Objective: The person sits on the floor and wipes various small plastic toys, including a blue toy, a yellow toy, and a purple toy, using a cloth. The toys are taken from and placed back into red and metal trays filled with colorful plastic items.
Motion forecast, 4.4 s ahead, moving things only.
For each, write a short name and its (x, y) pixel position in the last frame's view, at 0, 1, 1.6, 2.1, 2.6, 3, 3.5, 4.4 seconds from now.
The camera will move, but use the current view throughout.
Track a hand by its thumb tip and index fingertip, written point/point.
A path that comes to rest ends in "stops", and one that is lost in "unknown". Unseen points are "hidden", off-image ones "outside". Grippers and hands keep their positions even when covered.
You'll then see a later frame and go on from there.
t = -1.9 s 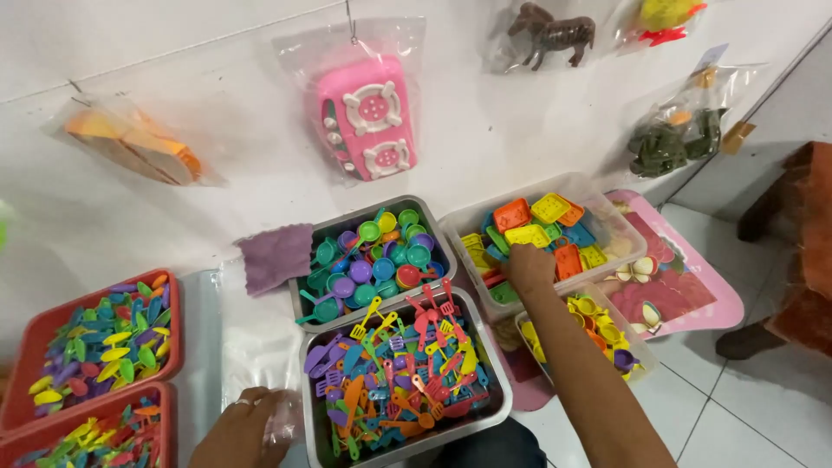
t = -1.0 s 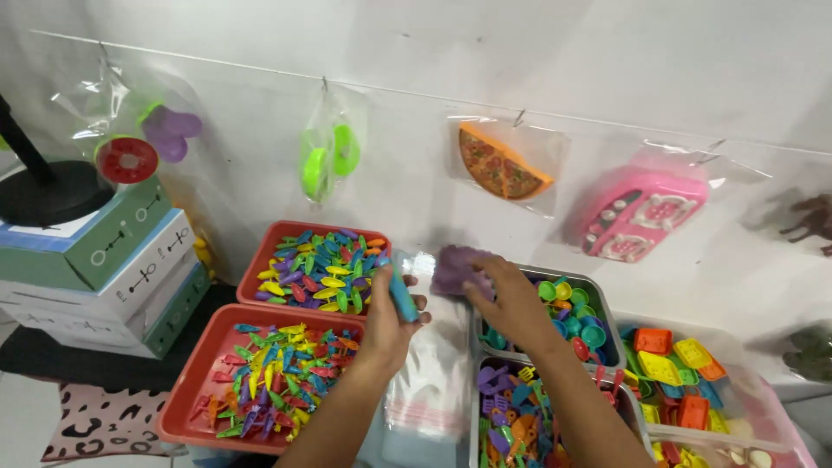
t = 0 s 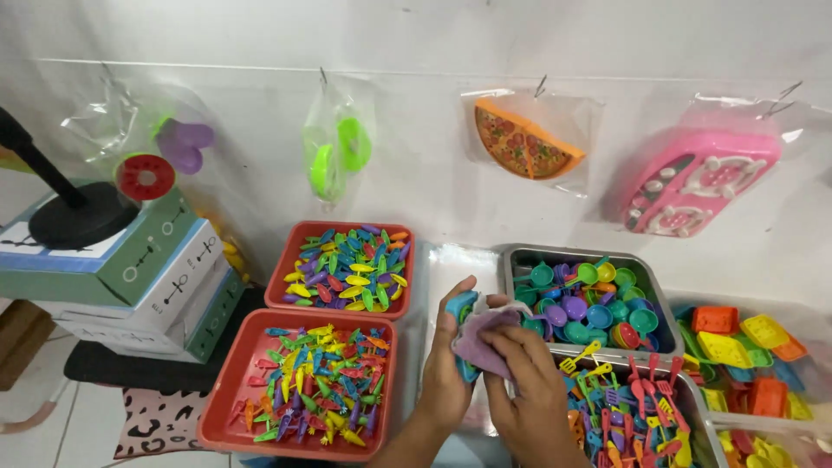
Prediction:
small blue toy stove: (462, 325) (457, 322) (439, 322) (478, 326) (456, 322) (480, 323) (453, 315) (439, 322)
purple and grey cloth: (487, 338) (472, 387) (478, 380) (524, 352) (476, 388) (508, 377) (488, 360) (478, 373)
left hand: (444, 315)/(476, 282) (442, 327)/(471, 297) (415, 319)/(450, 285) (476, 334)/(498, 305) (425, 319)/(469, 281) (478, 338)/(497, 299) (447, 318)/(470, 290) (414, 309)/(453, 286)
right hand: (488, 372)/(483, 337) (474, 401)/(465, 366) (474, 390)/(469, 363) (508, 368)/(512, 341) (477, 404)/(465, 367) (492, 389)/(494, 361) (485, 389)/(472, 346) (478, 400)/(464, 356)

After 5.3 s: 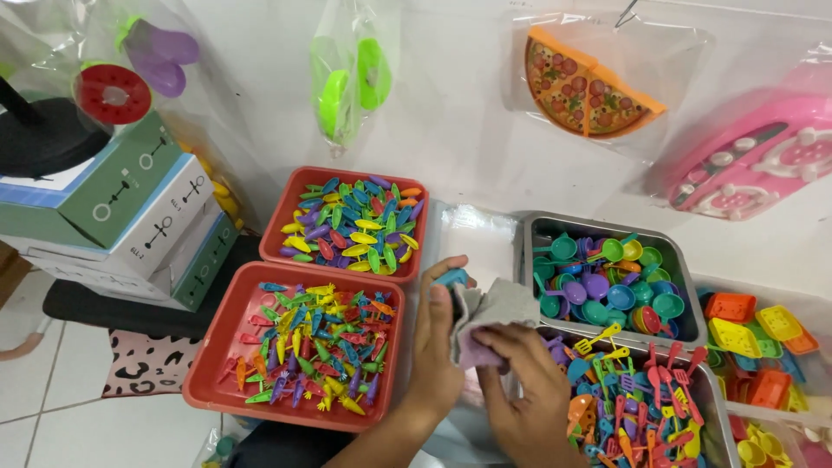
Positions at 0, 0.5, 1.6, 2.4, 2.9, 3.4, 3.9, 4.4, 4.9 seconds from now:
small blue toy stove: (451, 279) (429, 283) (502, 374) (474, 308) (456, 305) (466, 357) (480, 335) (466, 326) (480, 342)
purple and grey cloth: (487, 325) (464, 334) (522, 315) (514, 318) (528, 314) (534, 350) (532, 359) (521, 333) (531, 372)
left hand: (434, 293)/(465, 260) (386, 270)/(440, 251) (546, 414)/(538, 325) (457, 311)/(509, 277) (456, 281)/(473, 257) (506, 326)/(514, 321) (523, 362)/(520, 320) (503, 317)/(501, 314) (516, 343)/(526, 334)
right hand: (478, 368)/(475, 337) (478, 378)/(475, 371) (536, 361)/(538, 325) (500, 372)/(511, 334) (555, 330)/(560, 302) (569, 355)/(582, 322) (544, 322)/(553, 322) (524, 344)/(524, 330) (545, 334)/(552, 323)

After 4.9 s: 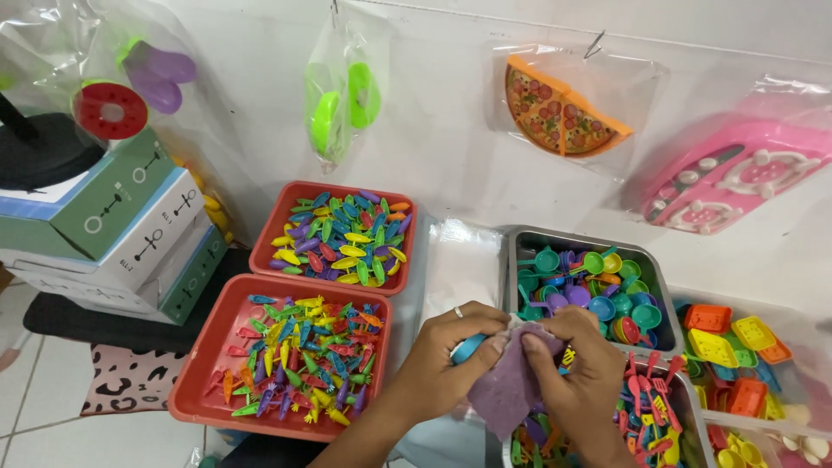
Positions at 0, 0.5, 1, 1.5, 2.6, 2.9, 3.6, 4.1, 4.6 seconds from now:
small blue toy stove: (467, 348) (469, 352) (442, 333) (442, 303) (459, 324) (454, 331) (442, 349) (428, 306) (440, 308)
purple and grey cloth: (515, 377) (508, 384) (520, 353) (466, 350) (479, 336) (464, 356) (472, 343) (441, 364) (450, 370)
left hand: (501, 349)/(510, 341) (500, 366)/(511, 349) (449, 298)/(465, 285) (416, 290)/(472, 288) (447, 320)/(480, 307) (407, 308)/(465, 273) (413, 309)/(484, 289) (380, 292)/(464, 264) (383, 298)/(460, 266)
right hand: (528, 342)/(535, 331) (513, 373)/(521, 341) (529, 344)/(506, 331) (465, 386)/(465, 329) (473, 397)/(474, 329) (460, 389)/(460, 368) (459, 400)/(463, 352) (446, 430)/(436, 393) (447, 391)/(441, 361)

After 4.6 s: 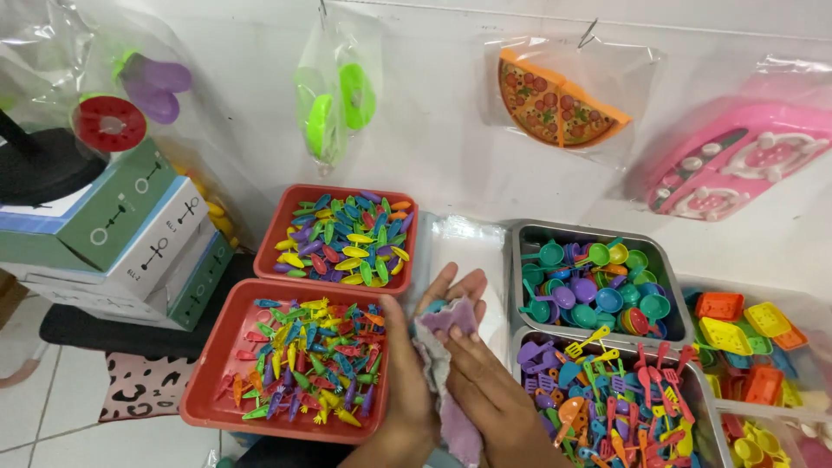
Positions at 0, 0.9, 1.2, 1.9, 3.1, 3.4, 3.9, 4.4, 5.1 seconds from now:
small blue toy stove: (435, 309) (438, 336) (466, 346) (454, 342) (471, 308) (477, 312) (488, 324) stops
purple and grey cloth: (450, 371) (524, 342) (527, 343) (501, 407) (501, 334) (510, 333) (513, 338) (507, 344) (513, 340)
left hand: (378, 302)/(455, 267) (426, 291)/(454, 259) (478, 315)/(496, 283) (414, 288)/(461, 267) (452, 313)/(487, 281) (461, 320)/(494, 287) (473, 328)/(501, 307) (473, 329)/(509, 302) (476, 320)/(508, 288)
right hand: (447, 392)/(441, 362) (535, 353)/(540, 316) (524, 344)/(525, 321) (476, 382)/(478, 366) (503, 368)/(499, 345) (514, 371)/(509, 343) (515, 377)/(509, 347) (505, 370)/(503, 346) (512, 366)/(516, 337)

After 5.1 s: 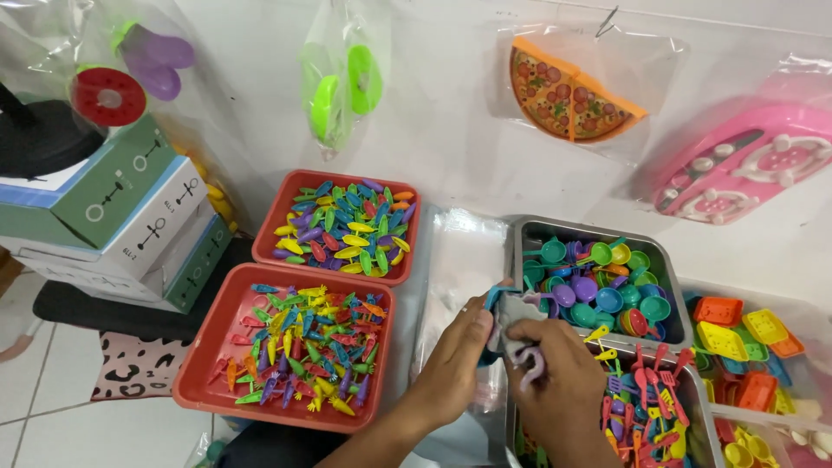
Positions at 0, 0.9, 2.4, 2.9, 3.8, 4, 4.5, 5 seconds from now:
small blue toy stove: (493, 312) (495, 348) (505, 301) (491, 293) (482, 290) (480, 306) (478, 296) (488, 307)
purple and grey cloth: (519, 333) (527, 334) (508, 355) (497, 361) (495, 349) (527, 345) (495, 353) (515, 326)
left hand: (485, 311)/(517, 280) (490, 320)/(526, 308) (478, 309)/(508, 300) (466, 300)/(498, 273) (458, 297)/(490, 266) (455, 296)/(491, 261) (451, 293)/(489, 261) (470, 302)/(496, 282)
right hand: (516, 359)/(522, 330) (514, 359)/(518, 343) (495, 373)/(500, 352) (476, 385)/(486, 369) (484, 377)/(490, 351) (523, 345)/(535, 328) (486, 383)/(491, 359) (520, 349)/(514, 329)

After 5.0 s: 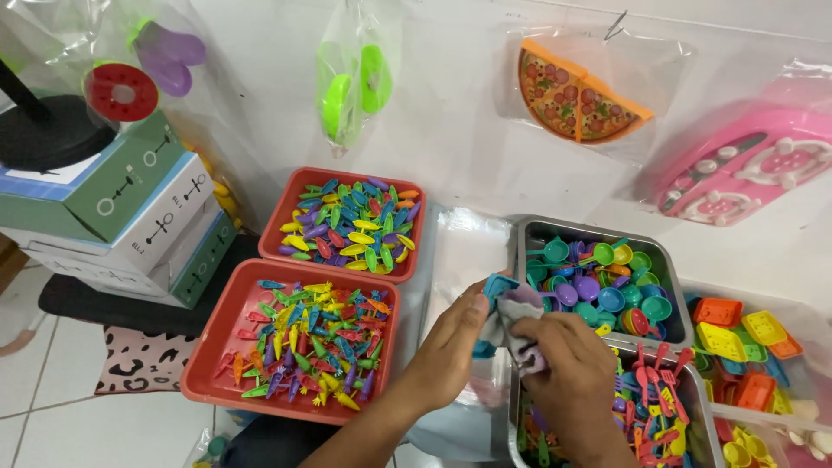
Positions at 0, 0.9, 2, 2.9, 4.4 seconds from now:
small blue toy stove: (493, 306) (490, 323) (496, 314) (504, 318) (485, 278)
purple and grey cloth: (519, 325) (529, 325) (553, 334) (528, 339) (496, 330)
left hand: (476, 300)/(501, 282) (483, 306)/(511, 295) (475, 300)/(504, 267) (486, 320)/(493, 306) (463, 298)/(483, 278)
right hand: (523, 349)/(518, 328) (526, 351)/(529, 327) (542, 348)/(557, 327) (512, 361)/(517, 342) (486, 363)/(477, 325)

